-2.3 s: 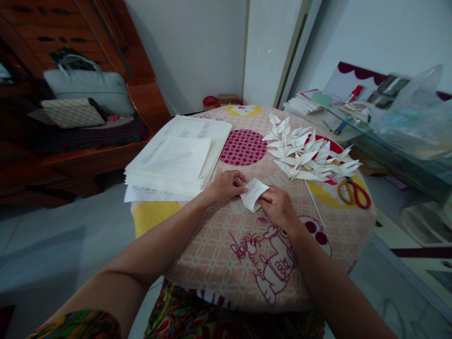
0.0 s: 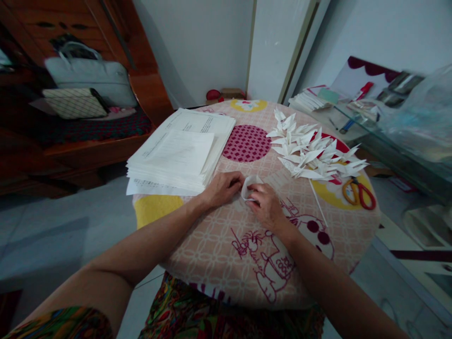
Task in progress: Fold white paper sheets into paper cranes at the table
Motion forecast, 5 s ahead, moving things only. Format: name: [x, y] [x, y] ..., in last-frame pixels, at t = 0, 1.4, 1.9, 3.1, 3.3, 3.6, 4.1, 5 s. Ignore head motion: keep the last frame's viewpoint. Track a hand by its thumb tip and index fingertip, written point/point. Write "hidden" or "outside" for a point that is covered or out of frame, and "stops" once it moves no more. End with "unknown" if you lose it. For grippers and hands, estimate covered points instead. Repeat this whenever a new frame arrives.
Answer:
left hand: [242, 184]/[246, 187] [243, 178]/[250, 173] [237, 177]/[246, 176] [238, 182]/[238, 183] [237, 182]/[239, 183] [239, 182]/[241, 183] [242, 180]/[247, 179] [236, 178]/[237, 177]
right hand: [246, 200]/[246, 203] [259, 200]/[259, 206] [257, 197]/[249, 188] [258, 194]/[254, 186] [257, 191]/[259, 175] [259, 195]/[254, 182] [260, 198]/[252, 186] [260, 202]/[247, 186]

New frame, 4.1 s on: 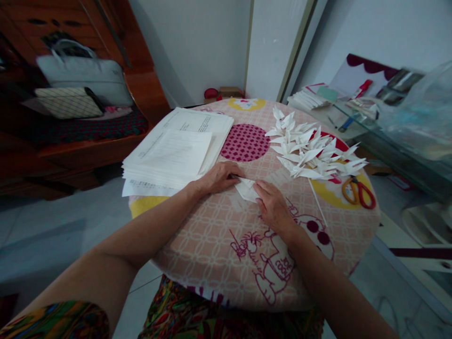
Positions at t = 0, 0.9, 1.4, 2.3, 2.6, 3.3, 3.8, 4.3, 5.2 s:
left hand: [240, 181]/[245, 179] [235, 178]/[236, 177] [226, 176]/[232, 175] [230, 173]/[233, 172] [231, 171]/[234, 169] [240, 179]/[241, 168] [242, 179]/[243, 167] [242, 175]/[235, 179] [235, 179]/[236, 180]
right hand: [259, 199]/[251, 186] [259, 202]/[246, 186] [260, 203]/[246, 188] [260, 202]/[247, 187] [259, 202]/[245, 185] [258, 203]/[243, 184] [257, 201]/[243, 181] stops

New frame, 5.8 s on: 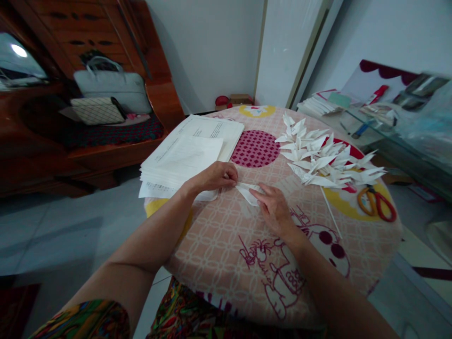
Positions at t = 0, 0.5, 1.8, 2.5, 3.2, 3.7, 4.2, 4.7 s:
small folded white paper: [249, 193] [249, 193] [246, 192] [246, 192] [252, 194] [252, 194] [258, 198] [259, 196]
left hand: [237, 184]/[235, 186] [232, 181]/[232, 183] [231, 183]/[239, 181] [233, 182]/[245, 179] [246, 204]/[255, 191] [247, 201]/[252, 187] [254, 216]/[259, 192] unknown
right hand: [261, 200]/[249, 190] [261, 202]/[248, 193] [261, 206]/[247, 195] [254, 212]/[246, 197] [255, 213]/[246, 198] [255, 211]/[246, 200] [267, 222]/[259, 206] [286, 229]/[277, 217]

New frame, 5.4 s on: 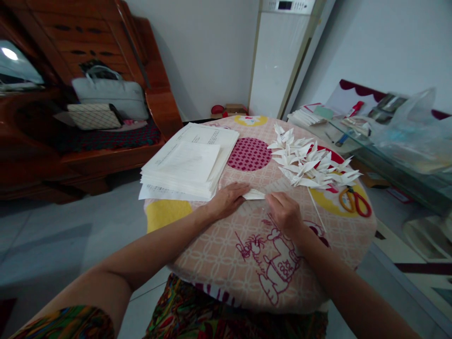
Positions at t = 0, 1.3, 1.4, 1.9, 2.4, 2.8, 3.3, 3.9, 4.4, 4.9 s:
small folded white paper: [254, 195] [259, 197] [258, 198] [259, 197] [262, 201] [264, 199] stops
left hand: [246, 198]/[252, 190] [249, 201]/[255, 200] [250, 201]/[255, 199] [252, 200]/[255, 198] [256, 205]/[256, 196] [256, 205]/[262, 191] [256, 205]/[263, 192] [259, 205]/[267, 194] stops
right hand: [271, 201]/[263, 201] [277, 201]/[268, 199] [274, 203]/[264, 201] [276, 206]/[265, 204] [282, 206]/[272, 205] [286, 204]/[276, 202] [284, 204]/[275, 199] [283, 206]/[273, 201] [287, 206]/[278, 204] [285, 206]/[277, 204]

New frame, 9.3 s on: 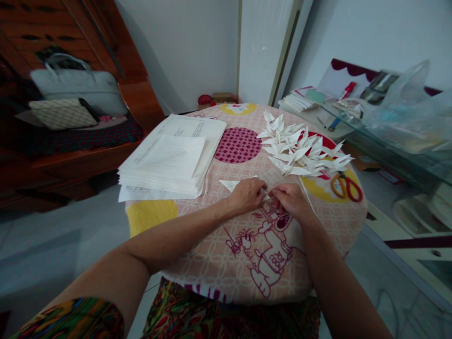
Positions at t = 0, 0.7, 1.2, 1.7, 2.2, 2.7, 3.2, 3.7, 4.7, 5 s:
left hand: [263, 194]/[265, 190] [265, 197]/[264, 192] [259, 198]/[264, 193] [259, 198]/[265, 193] [262, 198]/[264, 192] [267, 200]/[262, 193] [265, 199]/[262, 192] [252, 194]/[253, 195] [243, 188]/[246, 190] [238, 189]/[245, 183]
right hand: [272, 193]/[270, 200] [272, 197]/[269, 197] [277, 204]/[267, 205] [275, 203]/[268, 209] [274, 203]/[267, 206] [274, 203]/[264, 201] [275, 203]/[264, 201] [268, 201]/[267, 206] [253, 202]/[250, 205] [252, 202]/[249, 203]

